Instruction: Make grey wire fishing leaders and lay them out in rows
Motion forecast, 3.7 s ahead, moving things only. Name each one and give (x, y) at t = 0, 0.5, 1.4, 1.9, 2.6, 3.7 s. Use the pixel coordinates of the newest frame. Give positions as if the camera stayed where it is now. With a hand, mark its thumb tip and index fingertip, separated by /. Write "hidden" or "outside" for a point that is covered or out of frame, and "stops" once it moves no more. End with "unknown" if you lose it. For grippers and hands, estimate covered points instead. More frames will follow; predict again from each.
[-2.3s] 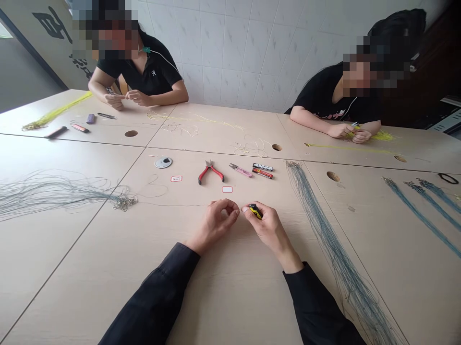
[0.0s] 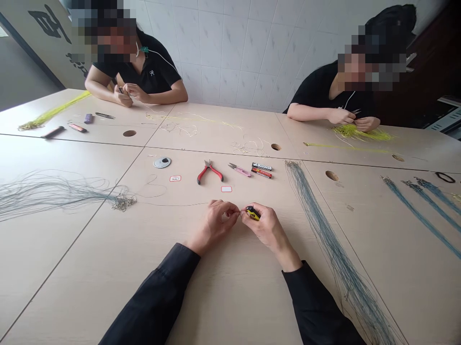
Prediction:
yellow and black lighter: (253, 213) (253, 212) (253, 212) (252, 203) (246, 214) (246, 215)
right hand: (241, 213)/(244, 219) (243, 212)/(246, 220) (242, 212)/(247, 219) (249, 204)/(247, 207) (245, 205)/(254, 224) (245, 203)/(252, 224)

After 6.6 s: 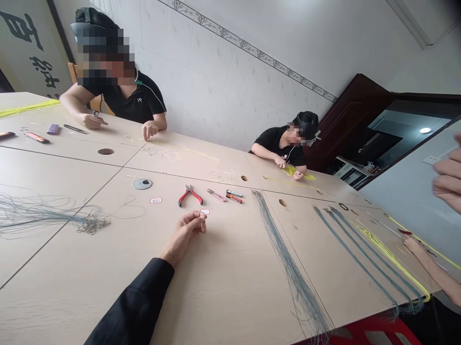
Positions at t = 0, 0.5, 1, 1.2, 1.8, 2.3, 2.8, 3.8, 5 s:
yellow and black lighter: hidden hidden hidden hidden (334, 161) (322, 231) (330, 247) (332, 272) (249, 302)
grey wire leader: hidden (346, 160) (320, 164) (312, 166) (277, 185) hidden hidden hidden hidden
left hand: (206, 216)/(204, 221) (205, 216)/(204, 220) (205, 216)/(205, 219) (205, 216)/(205, 220) (204, 215)/(204, 219) (206, 215)/(205, 218) (208, 215)/(206, 219) (208, 215)/(206, 218) (197, 220)/(199, 218)

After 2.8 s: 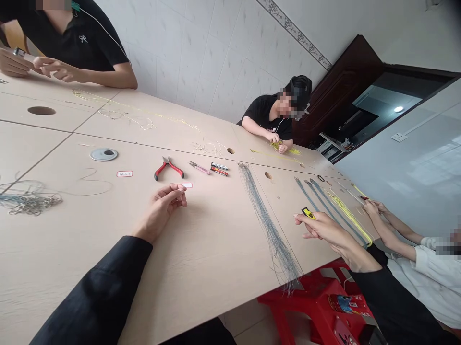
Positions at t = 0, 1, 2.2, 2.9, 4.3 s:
yellow and black lighter: (308, 214) (308, 235) (231, 268) (212, 257) (195, 246)
left hand: (186, 189)/(184, 193) (186, 189)/(185, 192) (174, 195)/(176, 193) (33, 233)/(45, 223) (129, 266)/(138, 259)
right hand: (293, 215)/(299, 226) (293, 238)/(291, 240) (217, 272)/(218, 272) (197, 264)/(194, 272) (188, 251)/(188, 257)

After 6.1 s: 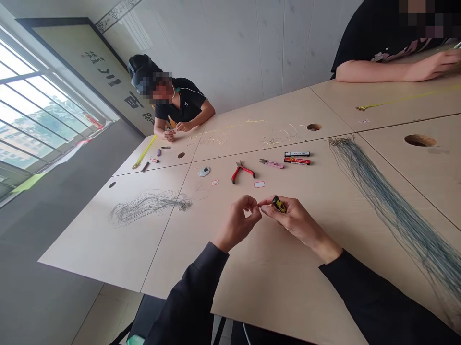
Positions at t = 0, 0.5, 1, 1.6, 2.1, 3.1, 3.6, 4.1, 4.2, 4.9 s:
yellow and black lighter: (279, 204) (308, 188) (320, 185) (297, 191) (290, 195) (289, 197) stops
grey wire leader: (258, 205) (269, 199) (241, 213) (210, 228) stops
left hand: (258, 209)/(257, 212) (251, 210)/(250, 218) (176, 230)/(173, 237) (271, 195)/(273, 197) (273, 200)/(274, 203) (274, 197)/(274, 202) stops
right hand: (262, 206)/(258, 208) (289, 184)/(290, 189) (302, 178)/(303, 184) (280, 190)/(279, 194) (275, 194)/(275, 198) (274, 195)/(277, 200) stops

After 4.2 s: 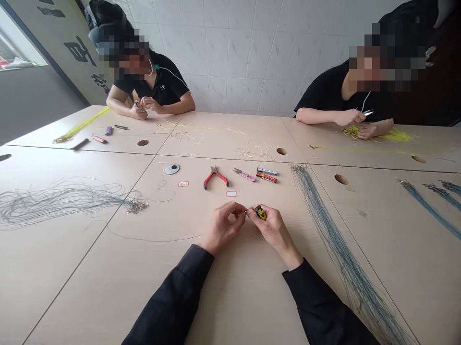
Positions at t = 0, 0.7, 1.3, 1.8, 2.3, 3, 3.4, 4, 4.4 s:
yellow and black lighter: (261, 213) (261, 212) (260, 213) (259, 214) (260, 212) (258, 209) (253, 213) stops
right hand: (247, 210)/(248, 217) (248, 209)/(247, 215) (247, 210)/(247, 217) (246, 212)/(245, 218) (248, 210)/(249, 217) (259, 203)/(252, 212) (254, 204)/(258, 225) stops

